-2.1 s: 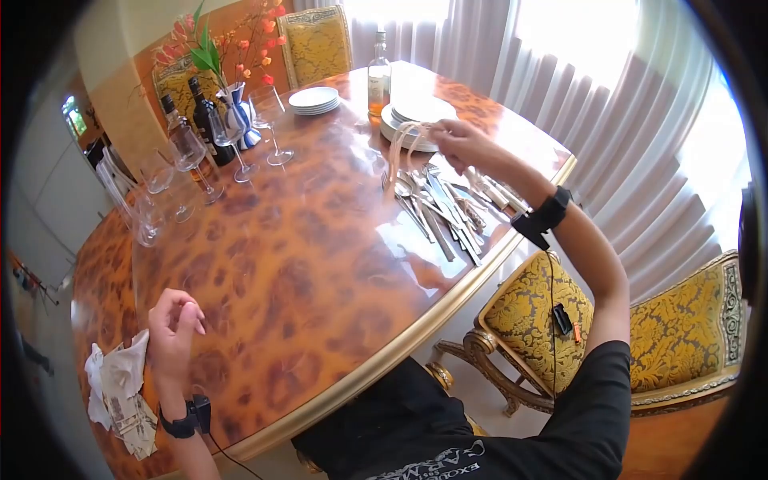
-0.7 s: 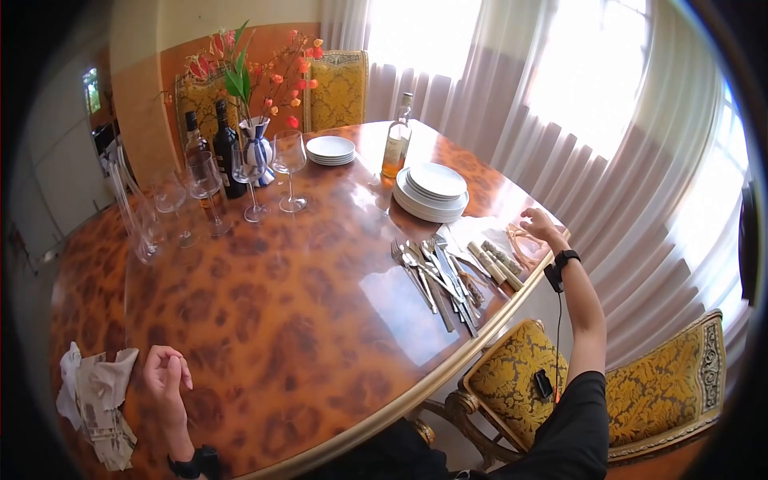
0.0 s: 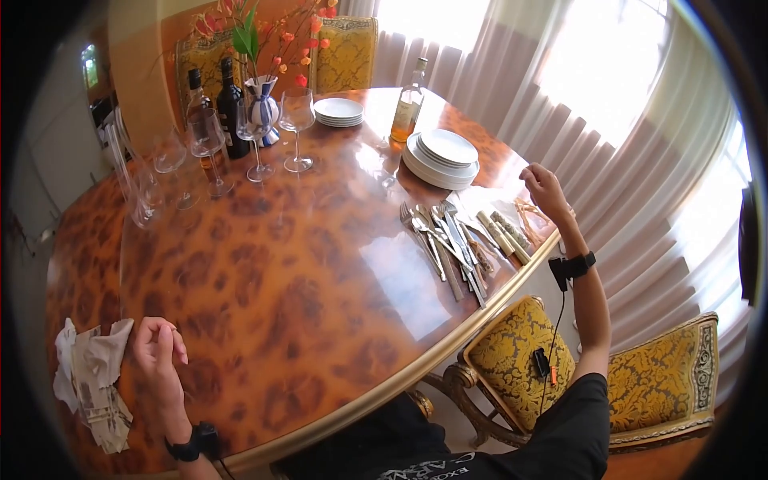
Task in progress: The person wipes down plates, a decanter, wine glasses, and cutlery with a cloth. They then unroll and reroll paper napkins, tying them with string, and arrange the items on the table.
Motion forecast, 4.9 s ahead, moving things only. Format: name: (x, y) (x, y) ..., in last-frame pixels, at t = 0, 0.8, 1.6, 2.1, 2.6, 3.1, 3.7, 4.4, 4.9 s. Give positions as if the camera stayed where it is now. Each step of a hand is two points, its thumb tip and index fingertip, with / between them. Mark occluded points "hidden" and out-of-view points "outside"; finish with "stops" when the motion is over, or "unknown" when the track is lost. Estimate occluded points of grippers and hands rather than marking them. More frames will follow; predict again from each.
beige textured cloth: (106, 352) hidden hidden (142, 329) (210, 348) (226, 353) (234, 362) (222, 370) (215, 351)
left hand: (163, 323)/(170, 335) (120, 307)/(119, 292) unknown
right hand: (526, 168)/(526, 181) (356, 254)/(350, 255) (364, 247)/(357, 258) (358, 253)/(352, 258) (340, 254)/(338, 267) (471, 147)/(472, 152) (456, 150)/(459, 157) (460, 151)/(461, 158) (464, 152)/(462, 159)

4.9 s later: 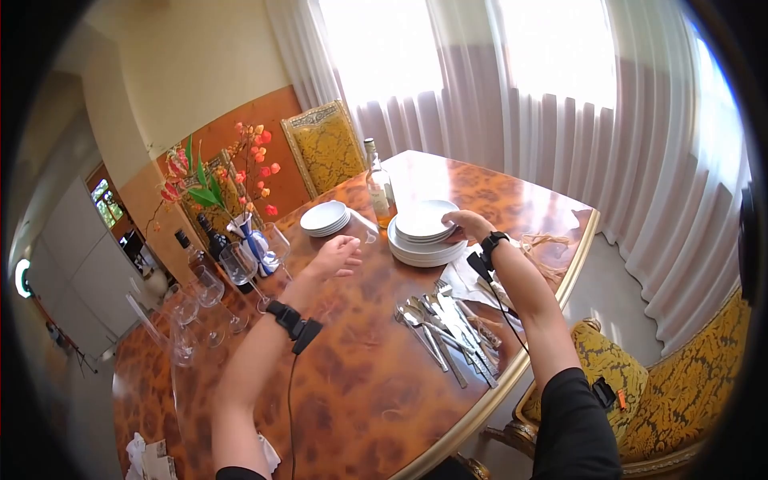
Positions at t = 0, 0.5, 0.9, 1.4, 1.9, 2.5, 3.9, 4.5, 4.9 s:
beige textured cloth: (268, 454) (268, 454) (268, 454) (268, 454) (268, 454) (268, 454) (273, 362) (235, 364) (267, 335)
small white plate: (426, 218) (426, 218) (421, 215) (320, 255) (255, 375) (258, 377) (247, 380) (275, 381) (257, 396)
small white plate: hidden hidden (420, 235) (307, 307) (237, 435) (227, 413) stops
small white plate: hidden hidden (423, 244) (329, 294) (270, 412) (265, 416) hidden hidden hidden
small white plate: hidden hidden (423, 247) (330, 298) (272, 415) (267, 418) hidden hidden hidden
left hand: (357, 239)/(357, 244) (404, 220)/(401, 226) (400, 217)/(401, 224) (293, 265)/(298, 285) (237, 387)/(247, 400) (235, 422)/(226, 416) (229, 384)/(227, 376) (221, 381)/(237, 368) (219, 394)/(231, 378)
right hand: (442, 220)/(447, 224) (443, 217)/(446, 225) (437, 210)/(436, 215) (342, 249)/(339, 258) (270, 365)/(280, 370) (273, 363)/(291, 350) (274, 383)/(272, 369) (246, 408)/(236, 375) (269, 397)/(257, 361)

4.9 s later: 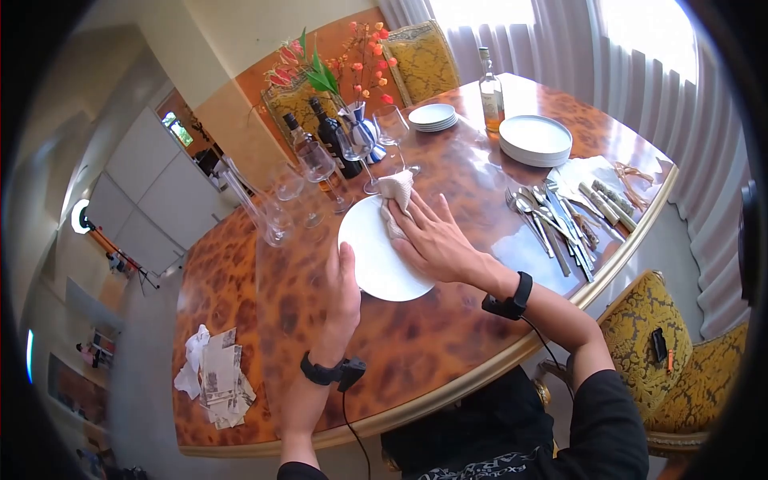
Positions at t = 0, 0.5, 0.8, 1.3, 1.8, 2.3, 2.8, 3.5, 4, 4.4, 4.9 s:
beige textured cloth: (395, 194) (339, 238) (370, 192) (351, 253) (397, 230) (404, 251) (407, 284) (418, 247) (418, 248) (386, 261) (382, 265)
small white plate: (384, 247) (376, 247) (351, 245) (367, 249) (374, 282) (371, 296) (354, 303) (258, 291) stops
small white plate: (365, 250) (365, 250) (365, 250) (365, 250) (365, 250) (365, 250) (365, 250) (365, 250) (365, 250) (365, 250) (344, 260)
left hand: (343, 241)/(355, 230) (312, 245)/(330, 233) (299, 246)/(313, 233) (309, 250)/(331, 245) (316, 266)/(326, 255) (329, 297)/(335, 287) (326, 311)/(323, 298) (241, 304)/(247, 304) (298, 266)/(291, 270) (340, 264)/(332, 273) (335, 261)/(336, 268)
right hand: (397, 248)/(390, 209) (368, 296)/(347, 265) (390, 245)/(377, 216) (386, 299)/(361, 273) (397, 240)/(402, 241) (400, 262)/(407, 267) (396, 279)/(399, 287) (425, 229)/(421, 242) (426, 233)/(420, 245) (388, 251)/(393, 247) (383, 258)/(384, 248)

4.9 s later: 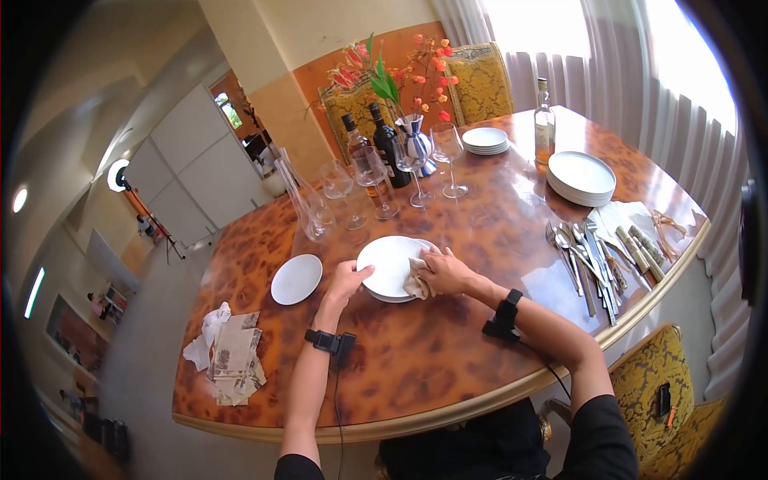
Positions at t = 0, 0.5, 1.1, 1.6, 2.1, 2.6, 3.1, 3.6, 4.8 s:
beige textured cloth: (418, 277) (386, 228) (379, 210) (378, 200) (400, 211) (384, 224) (430, 167) (459, 216) (416, 275)
small white plate: (391, 265) (387, 242) (389, 232) (342, 206) (354, 250) (341, 257) (369, 248) (379, 249) (356, 296)
left hand: (373, 266)/(372, 272) (360, 233)/(369, 229) (359, 234)/(370, 223) (297, 232)/(314, 216) (331, 229)/(345, 219) (306, 227)/(313, 215) (327, 227)/(330, 211) (338, 240)/(337, 226) (320, 283)/(328, 283)
right hand: (421, 271)/(423, 262) (387, 238)/(387, 216) (386, 226)/(380, 189) (388, 218)/(375, 182) (401, 206)/(390, 178) (390, 221)/(386, 180) (425, 177)/(421, 153) (436, 209)/(435, 212) (405, 272)/(404, 274)

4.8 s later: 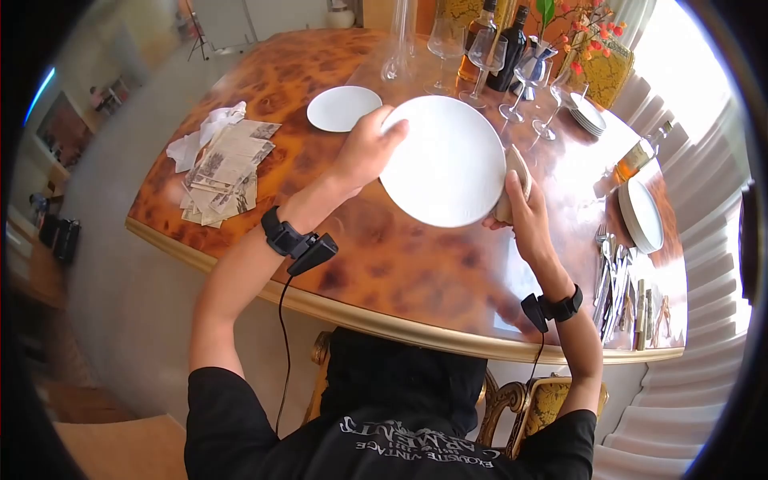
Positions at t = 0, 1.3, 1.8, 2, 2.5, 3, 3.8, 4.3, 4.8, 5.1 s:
beige textured cloth: (515, 182) (546, 194) (520, 198) (522, 198) (520, 202) (461, 161) (437, 156) (443, 153) (467, 131) (481, 138)
small white plate: (442, 161) (352, 106) (343, 108) stops
small white plate: (478, 173) (478, 173) (478, 173) (485, 165) (489, 160) (459, 172) (448, 155) (457, 159) (437, 126) (450, 138)
left hand: (409, 123)/(411, 127) (360, 102)/(341, 99) (441, 154)/(433, 149) (445, 157)/(434, 157) (450, 150)/(454, 145) (421, 152)/(433, 150) (402, 146)/(422, 147) (415, 145)/(437, 152) (398, 130)/(414, 128) (418, 137)/(428, 129)
right hand: (512, 172)/(497, 172) (556, 187)/(544, 189) (527, 190)/(512, 190) (528, 193)/(512, 193) (524, 196)/(510, 196) (474, 139)/(473, 143) (422, 207)/(420, 152) (446, 180)/(445, 138) (472, 147)/(470, 126) (495, 142)/(489, 136)

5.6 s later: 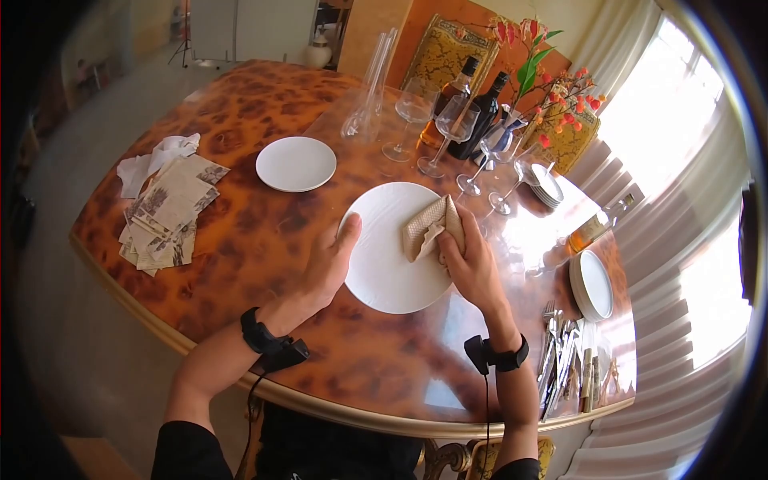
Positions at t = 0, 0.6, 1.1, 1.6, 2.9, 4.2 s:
beige textured cloth: (432, 227) (438, 249) (461, 221) (403, 238) (463, 246) (455, 272)
small white plate: (397, 247) (409, 280) (400, 275) (394, 268) (418, 270) (418, 287)
left hand: (357, 214)/(377, 222) (391, 252)/(394, 260) (378, 233)/(387, 237) (364, 228)/(382, 239) (393, 254)/(396, 258) (403, 275)/(408, 263)
right hand: (447, 233)/(449, 223) (452, 250)/(468, 255) (476, 226)/(479, 206) (422, 279)/(415, 254) (460, 261)/(466, 230) (472, 285)/(462, 257)

